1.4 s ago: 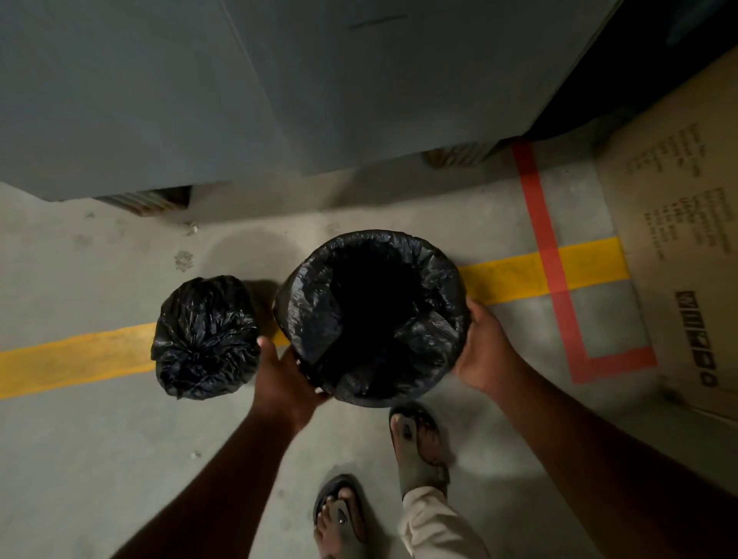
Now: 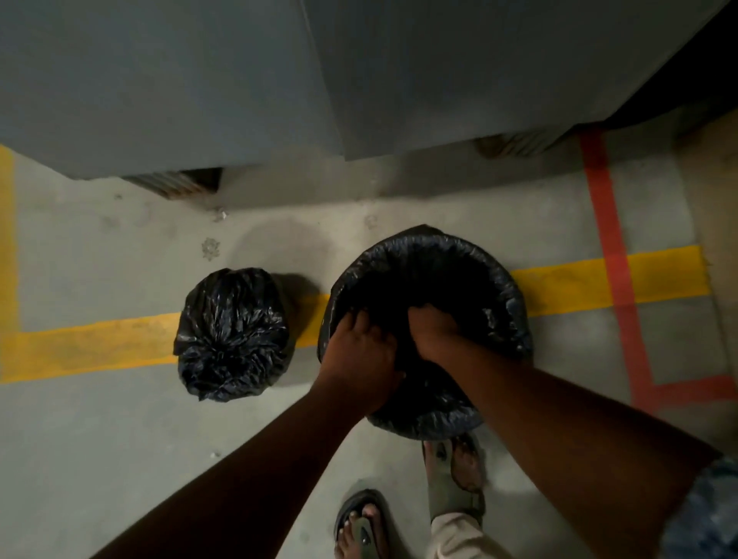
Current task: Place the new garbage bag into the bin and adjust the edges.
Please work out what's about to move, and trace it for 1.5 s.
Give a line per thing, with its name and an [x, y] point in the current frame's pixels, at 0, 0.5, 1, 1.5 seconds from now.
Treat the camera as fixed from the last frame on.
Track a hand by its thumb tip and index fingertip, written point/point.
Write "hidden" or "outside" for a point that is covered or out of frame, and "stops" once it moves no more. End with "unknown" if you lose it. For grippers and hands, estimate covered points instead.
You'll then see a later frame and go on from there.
open black garbage bag liner: [423, 331] [430, 328] [429, 332] [437, 323]
left hand: [406, 368]/[388, 328] [397, 327]/[393, 286] [368, 306]/[319, 309] [381, 362]/[371, 348]
right hand: [417, 322]/[416, 318] [423, 286]/[417, 276] [475, 312]/[519, 293] [504, 344]/[508, 348]

